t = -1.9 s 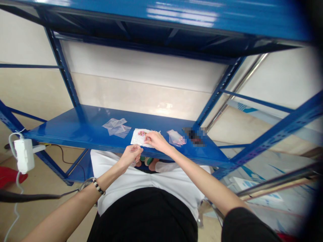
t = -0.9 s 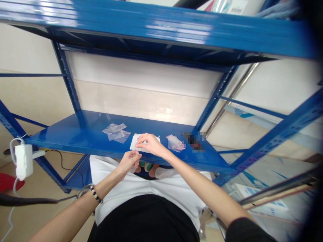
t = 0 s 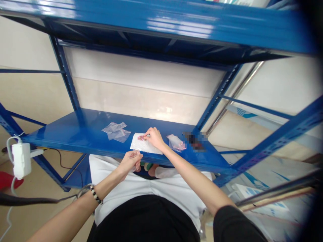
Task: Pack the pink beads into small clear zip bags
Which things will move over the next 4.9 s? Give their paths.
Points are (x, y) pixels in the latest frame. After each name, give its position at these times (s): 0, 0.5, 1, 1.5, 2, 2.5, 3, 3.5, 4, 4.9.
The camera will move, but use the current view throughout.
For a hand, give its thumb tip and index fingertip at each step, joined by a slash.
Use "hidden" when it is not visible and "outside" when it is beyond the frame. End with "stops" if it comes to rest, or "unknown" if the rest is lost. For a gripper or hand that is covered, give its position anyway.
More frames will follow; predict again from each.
left hand: (145, 153)/(138, 160) (144, 153)/(138, 159) (144, 153)/(138, 160) (144, 152)/(138, 158) (145, 153)/(139, 158) (146, 154)/(139, 159) (145, 154)/(139, 159) (145, 154)/(138, 159) (146, 155)/(140, 160) (149, 162)/(144, 168)
right hand: (145, 137)/(145, 137) (144, 138)/(145, 138) (133, 148)/(134, 148) (142, 139)/(142, 141) (142, 139)/(142, 139) (140, 138)/(140, 139) (140, 143)/(140, 144) (149, 138)/(147, 135) (150, 136)/(149, 136) (141, 158)/(139, 160)

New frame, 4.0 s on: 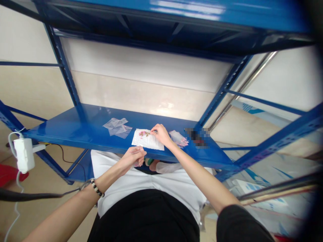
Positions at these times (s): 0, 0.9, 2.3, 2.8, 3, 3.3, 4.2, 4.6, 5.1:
small clear zip bag: (139, 159) hidden (152, 162) (151, 165) (152, 166) (151, 166) (152, 169) stops
left hand: (148, 151)/(141, 155) (150, 158)/(145, 163) (152, 156)/(150, 159) (151, 154)/(148, 159) (151, 154)/(148, 158) (150, 155)/(147, 158) (155, 161)/(153, 163) stops
right hand: (151, 132)/(151, 132) (142, 154)/(140, 156) (159, 156)/(159, 162) (157, 158)/(155, 164) (158, 158)/(154, 163) (159, 157)/(154, 162) (156, 161)/(154, 168) (157, 162)/(154, 168) (158, 161)/(157, 168)

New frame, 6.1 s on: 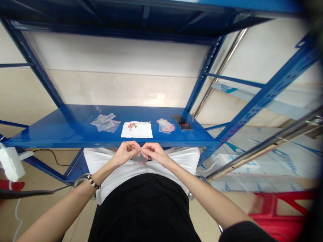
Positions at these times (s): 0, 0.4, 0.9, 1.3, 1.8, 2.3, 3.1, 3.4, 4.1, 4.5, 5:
small clear zip bag: (141, 157) (144, 153) (145, 156) (149, 148) (167, 120) (165, 125) stops
small clear zip bag: hidden hidden hidden hidden hidden (104, 119) (108, 120) (109, 122) (116, 109) (134, 140) (137, 150)
left hand: (142, 149)/(140, 151) (140, 146)/(138, 148) (142, 147)/(140, 152) (140, 145)/(139, 150) (140, 146)/(139, 151) (141, 147)/(140, 152) (142, 155)/(142, 159) (141, 155)/(140, 160) (137, 146)/(138, 150) (121, 129)/(129, 136) (138, 146)/(138, 147)
right hand: (143, 149)/(143, 153) (145, 146)/(146, 149) (143, 148)/(146, 152) (151, 137)/(150, 142) (168, 109)/(166, 115) (158, 112)/(156, 109) (113, 114)/(116, 115) (119, 114)/(119, 114) (124, 107)/(123, 107) (144, 136)/(144, 138) (144, 140)/(143, 145)

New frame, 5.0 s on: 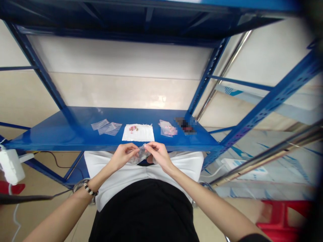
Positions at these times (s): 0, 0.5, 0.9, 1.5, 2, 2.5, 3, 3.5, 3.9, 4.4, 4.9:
left hand: (140, 150)/(139, 152) (143, 157)/(144, 153) (146, 160)/(147, 160) (144, 165)/(146, 163) (141, 164)/(142, 165) (142, 170)/(142, 170) (139, 172)/(140, 170) (140, 168)/(141, 168) (141, 165)/(140, 166) (141, 163)/(140, 165) (135, 154)/(133, 157)
right hand: (146, 145)/(145, 149) (146, 148)/(144, 150) (140, 159)/(135, 159) (140, 172)/(136, 170) (138, 173)/(138, 174) (139, 175)/(141, 179) (140, 179)/(141, 180) (141, 174)/(142, 176) (141, 173)/(142, 174) (141, 172)/(140, 174) (145, 163)/(132, 158)

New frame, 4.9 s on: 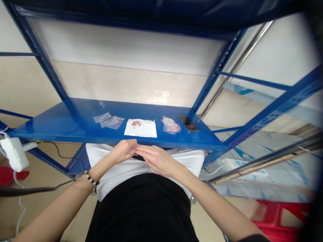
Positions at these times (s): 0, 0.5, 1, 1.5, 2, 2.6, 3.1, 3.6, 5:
small clear zip bag: hidden (136, 145) (127, 146) stops
left hand: (137, 149)/(134, 151) (140, 141)/(135, 148) (132, 134)/(127, 141) (135, 136)/(130, 141) stops
right hand: (147, 158)/(134, 152) (150, 137)/(143, 138) (133, 127)/(133, 128) (125, 133)/(125, 135) (136, 120)/(135, 121) (134, 120)/(134, 122) (126, 134)/(124, 135) (139, 119)/(138, 120) (140, 116)/(139, 117)

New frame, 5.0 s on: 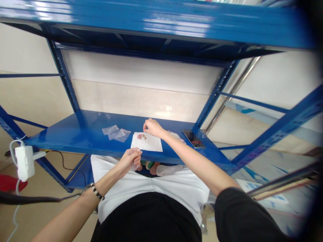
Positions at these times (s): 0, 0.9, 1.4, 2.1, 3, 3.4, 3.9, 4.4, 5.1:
small clear zip bag: (135, 162) (135, 164) (135, 161) (135, 160) (136, 162) (137, 163) (137, 163) (137, 164) (148, 172)
left hand: (143, 151)/(137, 156) (144, 152)/(138, 158) (142, 150)/(137, 156) (142, 151)/(137, 156) (144, 153)/(139, 157) (145, 154)/(140, 157) (145, 154)/(139, 158) (146, 155)/(140, 160) (154, 170)/(159, 172)
right hand: (146, 130)/(145, 131) (133, 150)/(134, 151) (145, 132)/(144, 133) (139, 137)/(139, 137) (146, 134)/(146, 135) (146, 138)/(146, 137) (145, 137)/(145, 136) (138, 145)/(138, 145) (153, 160)/(152, 162)

